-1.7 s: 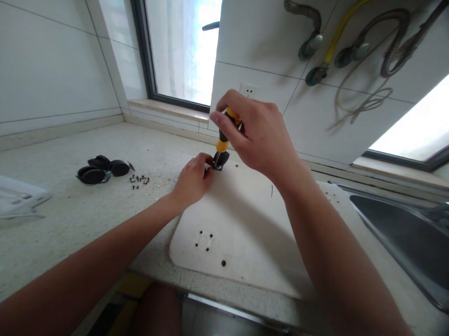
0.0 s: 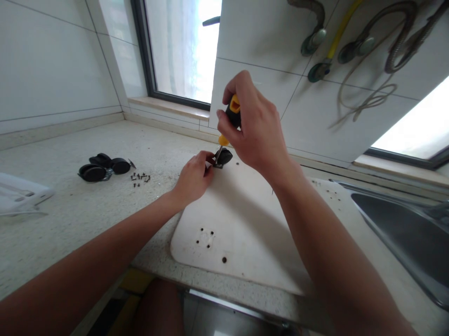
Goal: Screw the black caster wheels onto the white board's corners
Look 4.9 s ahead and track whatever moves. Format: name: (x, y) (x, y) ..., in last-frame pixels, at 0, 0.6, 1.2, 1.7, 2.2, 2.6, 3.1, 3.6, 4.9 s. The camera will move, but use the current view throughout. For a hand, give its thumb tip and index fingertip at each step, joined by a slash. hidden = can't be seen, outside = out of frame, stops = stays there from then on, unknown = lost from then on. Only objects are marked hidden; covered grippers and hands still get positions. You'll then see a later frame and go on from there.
left hand: (207, 169)/(214, 160) (207, 169)/(214, 159) (208, 168)/(214, 159) (208, 170)/(215, 159) (208, 170)/(215, 160) (208, 168)/(214, 159) (207, 169)/(214, 159) (208, 169)/(214, 159) (238, 189)/(230, 191)
right hand: (225, 111)/(224, 107) (231, 113)/(232, 108) (225, 111)/(227, 103) (215, 106)/(212, 102) (213, 111)/(213, 109) (217, 106)/(223, 106) (214, 104)/(218, 103) (216, 99)/(210, 99) (210, 108)/(209, 104)

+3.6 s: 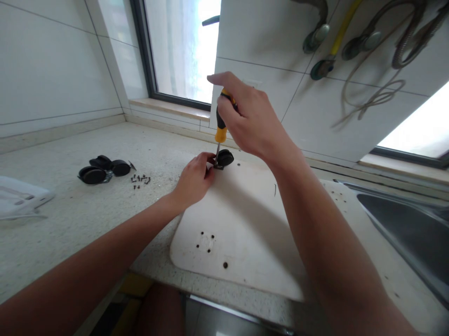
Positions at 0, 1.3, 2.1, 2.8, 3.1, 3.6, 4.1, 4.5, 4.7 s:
left hand: (208, 170)/(215, 160) (239, 191)/(231, 192) (247, 205)/(239, 209) stops
right hand: (215, 99)/(209, 99) (209, 108)/(208, 104) (215, 106)/(213, 99) (208, 115)/(213, 110) (207, 114)/(217, 110) (210, 117)/(204, 110) (207, 112)/(216, 113) (207, 114)/(207, 115) (210, 115)/(209, 110)

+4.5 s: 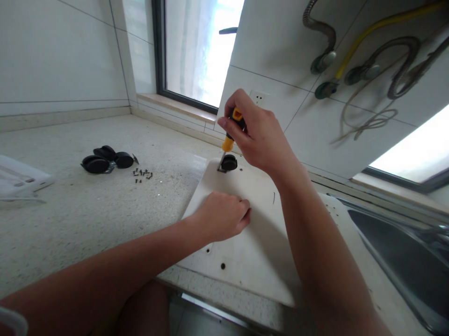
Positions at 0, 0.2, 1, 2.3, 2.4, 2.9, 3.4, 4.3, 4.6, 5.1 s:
yellow and black screwdriver: (230, 138) (232, 138) (230, 137) (227, 132) (235, 113) (248, 161) (251, 160) (253, 162) (248, 165) (246, 165)
small dark screw: hidden hidden hidden hidden hidden hidden hidden hidden (187, 148) (199, 148)
left hand: (248, 210)/(239, 213) (248, 210)/(239, 213) (248, 210)/(239, 214) (247, 210)/(240, 213) (247, 210)/(239, 213) (250, 210)/(240, 210) (156, 171)/(146, 167) (168, 166)/(166, 166) (188, 151)/(186, 149) (200, 152)/(198, 148)
right hand: (223, 120)/(222, 121) (226, 121)/(225, 116) (220, 128)/(223, 112) (220, 121)/(226, 108) (234, 101)/(244, 83) (254, 160)/(265, 167) (260, 158)/(266, 166) (264, 158)/(266, 164) (260, 161)/(262, 164) (258, 161)/(261, 164)

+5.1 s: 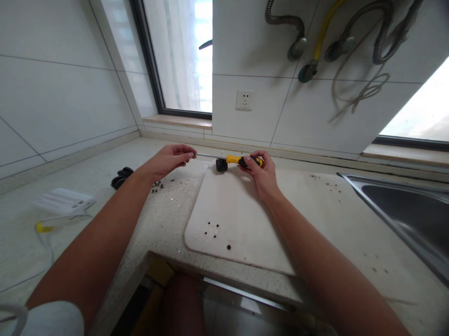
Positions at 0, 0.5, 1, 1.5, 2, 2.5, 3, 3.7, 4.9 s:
yellow and black screwdriver: (238, 161) (238, 162) (242, 164) (257, 150) (259, 137) (208, 123) (210, 127) (211, 128) (204, 134)
small dark screw: (196, 154) (196, 153) (198, 154) (221, 124) (212, 133) (204, 155) (209, 164) (208, 166) (204, 167)
left hand: (197, 157)/(196, 154) (197, 155)/(197, 153) (199, 155)/(199, 153) (223, 165)/(220, 155) (236, 189)/(235, 165) (238, 195)/(239, 170) stops
right hand: (245, 155)/(252, 157) (245, 154)/(251, 157) (251, 149)/(253, 160) (274, 141)/(269, 155) (273, 124)/(279, 135) (193, 105)/(204, 108) (194, 109)/(208, 114) (197, 108)/(209, 113) (187, 108)/(193, 112)

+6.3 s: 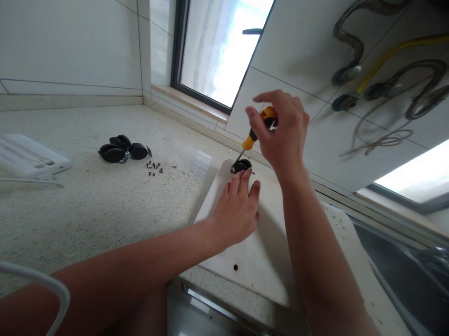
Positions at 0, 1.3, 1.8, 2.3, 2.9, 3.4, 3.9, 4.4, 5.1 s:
yellow and black screwdriver: (253, 136) (254, 135) (253, 133) (256, 133) (253, 134) (256, 133) (257, 133) (257, 133) (317, 150)
right hand: (247, 104)/(247, 100) (248, 110)/(247, 103) (253, 116)/(248, 97) (255, 124)/(251, 97) (256, 128)/(251, 108) (255, 127)/(257, 112) (254, 126)/(258, 111) (254, 124)/(259, 113) (310, 159)/(346, 172)

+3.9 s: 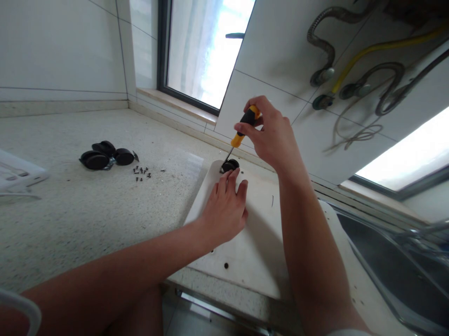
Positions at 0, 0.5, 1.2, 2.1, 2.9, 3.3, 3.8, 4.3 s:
yellow and black screwdriver: (241, 133) (241, 133) (292, 147) (283, 186) (284, 186) (284, 185) (284, 185) (290, 185)
black caster wheel: (125, 157) (125, 157) hidden (137, 158) (249, 255) (243, 265) (247, 264) (235, 272)
left hand: (239, 203)/(245, 182) (239, 203)/(244, 182) (239, 201)/(245, 181) (165, 148)/(132, 152) (221, 240)/(224, 224) (213, 242)/(227, 246) (213, 247)/(234, 236) (211, 256)/(222, 247)
right hand: (238, 127)/(240, 112) (238, 125)/(241, 114) (287, 155)/(318, 166) (283, 187)/(292, 196) (284, 186)/(292, 194) (284, 185)/(292, 194) (285, 185)/(292, 193) (292, 185)/(304, 191)

